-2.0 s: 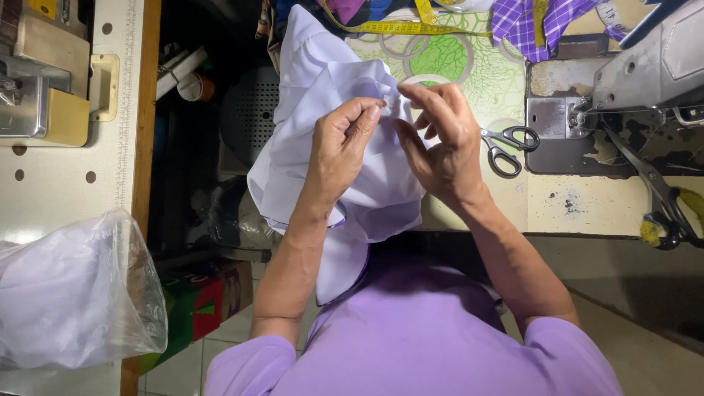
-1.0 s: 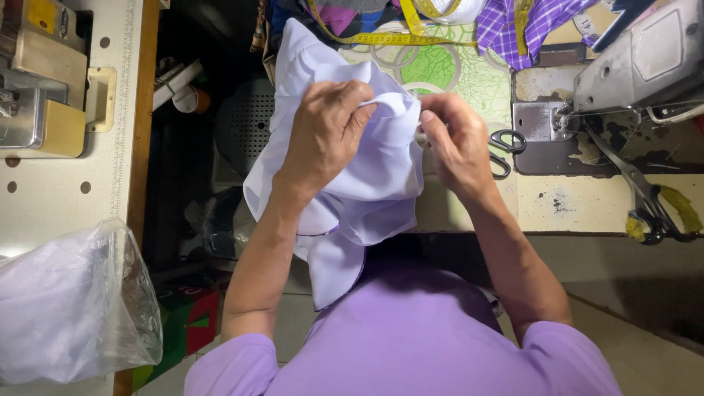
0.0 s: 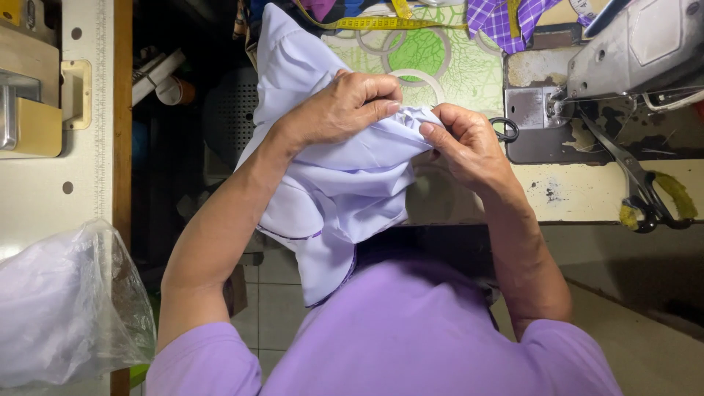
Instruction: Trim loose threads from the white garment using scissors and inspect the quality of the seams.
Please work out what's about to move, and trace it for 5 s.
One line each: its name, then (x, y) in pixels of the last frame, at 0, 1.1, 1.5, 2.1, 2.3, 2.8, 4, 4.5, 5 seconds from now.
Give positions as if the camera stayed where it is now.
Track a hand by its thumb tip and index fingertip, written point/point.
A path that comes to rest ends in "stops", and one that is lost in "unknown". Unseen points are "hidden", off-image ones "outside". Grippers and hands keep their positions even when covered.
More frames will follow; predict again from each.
large shears with yellow-wrapped handles: (636, 176) (636, 176) (636, 176) (636, 176) (645, 200) (523, 196) (470, 140) (484, 137) (500, 138)
left hand: (397, 106)/(384, 115) (400, 94)/(399, 105) (395, 98)/(395, 106) (399, 115)/(396, 103) (405, 117)/(404, 110) (404, 108)/(404, 102) (393, 103)/(392, 100) (392, 105)/(393, 102) (389, 105)/(394, 107)
right hand: (421, 128)/(426, 140) (414, 110)/(413, 126) (403, 109)/(411, 110) (563, 132)/(594, 131) (592, 118)/(606, 131) (643, 154)/(625, 158) (419, 113)/(438, 120) (419, 111)/(437, 121) (418, 105)/(444, 119)

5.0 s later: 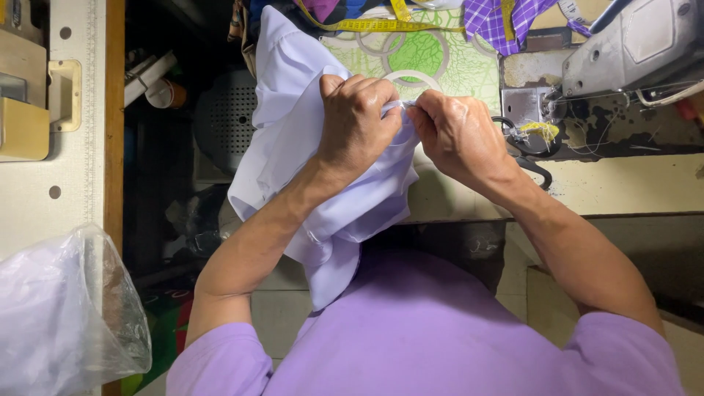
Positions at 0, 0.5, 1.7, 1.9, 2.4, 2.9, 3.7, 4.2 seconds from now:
white shirt garment: (324, 181) (326, 185) (325, 188) (326, 187) (324, 187) (327, 187) (325, 192) (308, 169)
large shears with yellow-wrapped handles: (504, 137) (489, 128) (502, 163) (500, 162) (474, 166) (482, 171) (580, 194) (531, 193)
left hand: (383, 110)/(388, 112) (381, 110)/(387, 110) (387, 111)/(388, 111) (387, 109)/(388, 113) (386, 103)/(385, 111) (384, 105)/(385, 108) (386, 151)/(368, 107) (241, 109)/(252, 116)
right hand: (411, 110)/(436, 123) (416, 117)/(445, 126) (417, 120)/(434, 125) (417, 114)/(430, 125) (417, 106)/(416, 122) (416, 106)/(423, 120) (499, 146)/(514, 132) (408, 131)/(405, 108)

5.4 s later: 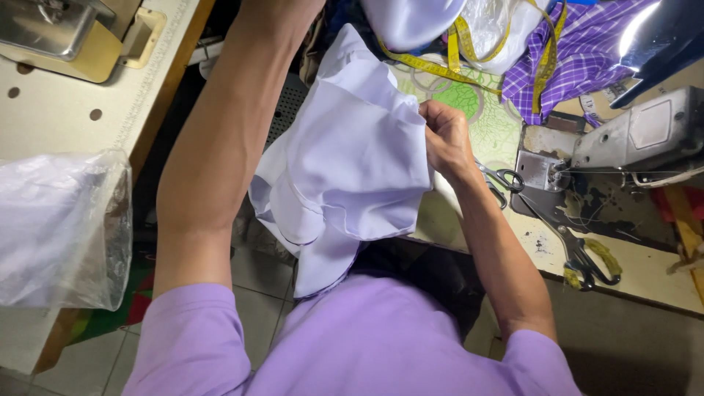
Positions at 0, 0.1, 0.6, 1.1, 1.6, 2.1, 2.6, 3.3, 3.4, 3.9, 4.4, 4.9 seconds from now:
white shirt garment: (347, 165) (349, 163) (364, 178) (359, 177) (345, 183) (326, 183) (328, 186) (337, 184) (340, 180) (370, 204) stops
small black-handled scissors: (497, 181) (497, 181) (497, 181) (497, 181) (510, 200) (543, 208) (558, 212) stops
white sleeve piece with purple piping: (409, 20) (411, 22) (419, 29) (378, 50) (378, 50) (378, 50) (378, 50) (378, 50) (378, 50) (390, 33) (444, 68) (426, 64)
left hand: outside/(373, 21) outside/(390, 12) (479, 71)/(460, 29) (400, 94)/(398, 101) (392, 91)/(400, 84) (282, 145)/(276, 123) (296, 150)/(294, 157) (446, 190)/(441, 184) (443, 189)/(434, 187) (371, 88)/(371, 77) (436, 57)/(432, 54) (456, 11)/outside
right hand: (406, 119)/(410, 124) (408, 118)/(413, 125) (422, 111)/(423, 119) (442, 131)/(447, 122) (516, 223)/(516, 203) (558, 225)/(553, 210) (559, 259)/(607, 238) (501, 203)/(508, 194) (475, 146)/(478, 138) (415, 59)/(427, 59) (479, 39)/(488, 42) (475, 164)/(497, 151)

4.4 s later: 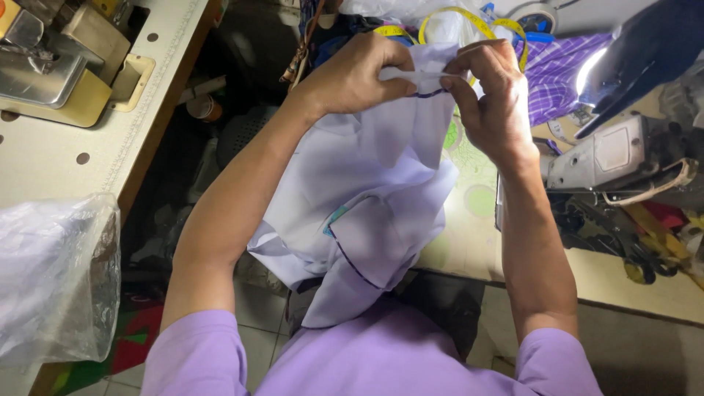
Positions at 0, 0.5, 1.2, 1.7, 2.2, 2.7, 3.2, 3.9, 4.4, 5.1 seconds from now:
white sleeve piece with purple piping: (418, 99) (402, 96) (410, 136) (415, 146) (403, 149) (404, 131) (397, 125) (405, 143) (396, 136) (395, 151)
left hand: (411, 89)/(407, 86) (425, 50)/(425, 34) (390, 173)/(394, 105) (361, 153)/(394, 118) (376, 122)/(382, 151) (381, 156)/(376, 144) (359, 130)/(372, 118) (418, 122)/(404, 117) (390, 105)/(391, 98) (360, 117)/(359, 114)
right hand: (447, 73)/(455, 75) (454, 182)/(472, 170) (432, 145)/(423, 123) (459, 162)/(439, 123) (443, 124)/(452, 112) (423, 132)/(422, 139) (437, 123)/(429, 135) (434, 123)/(432, 122) (403, 149)/(403, 160) (431, 182)/(425, 158)

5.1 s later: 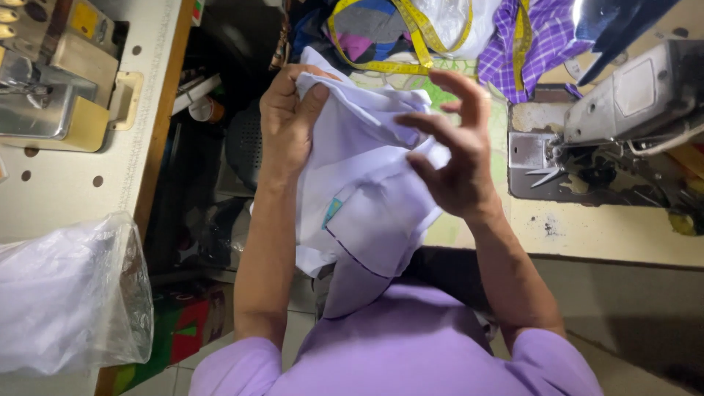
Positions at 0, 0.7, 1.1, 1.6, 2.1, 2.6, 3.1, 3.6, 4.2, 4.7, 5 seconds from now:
small black-handled scissors: (559, 172) (559, 172) (559, 172) (567, 161) (567, 167) (511, 165) (459, 118) (462, 121) (459, 117) (468, 116) (465, 124)
white sleeve piece with purple piping: (368, 116) (403, 191) (396, 182) (416, 158) (416, 159) (421, 160) (420, 166) stops
left hand: (326, 84)/(327, 81) (376, 139)/(374, 143) (385, 115)/(378, 111) (406, 107)/(407, 98) (423, 86)/(418, 97) (424, 93)/(429, 93) (431, 88)/(423, 108) (435, 92)/(424, 113) (436, 91)/(437, 110) (442, 101)/(444, 110) (432, 96)/(439, 100)
right hand: (412, 144)/(406, 117) (459, 236)/(456, 213) (609, 188)/(597, 187) (592, 171)/(573, 150) (568, 171)/(568, 174) (505, 151)/(504, 161) (456, 116)/(468, 133) (458, 122)/(474, 134) (457, 114)/(463, 130) (472, 110)/(465, 126) (460, 122)/(473, 137)

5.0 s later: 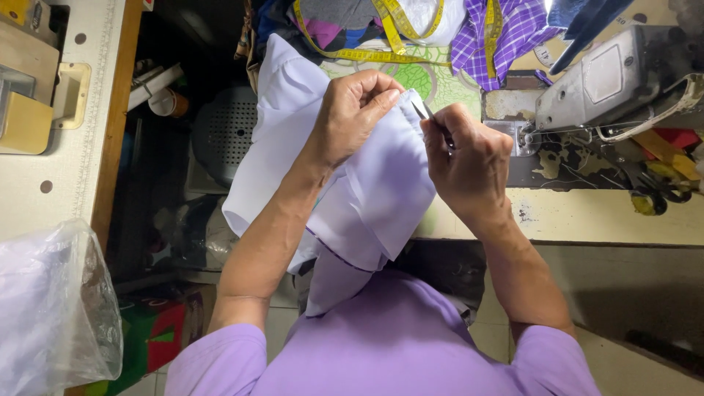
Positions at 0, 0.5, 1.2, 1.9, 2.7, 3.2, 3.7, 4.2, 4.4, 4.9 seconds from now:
left hand: (397, 93)/(404, 97) (400, 97)/(405, 92) (404, 101)/(409, 97) (403, 102)/(406, 98) (408, 104)/(406, 100) (416, 111)/(419, 117) (416, 113)/(421, 108) (413, 108)/(421, 112) (414, 108)/(422, 113) (419, 106)/(424, 115)
right hand: (427, 120)/(440, 134) (425, 128)/(441, 141) (427, 131)/(446, 142) (424, 130)/(437, 140) (422, 129)/(430, 141) (426, 127)/(424, 145) (443, 122)/(446, 138) (436, 127)/(445, 143) (435, 126)/(442, 142) (433, 130)/(439, 144)

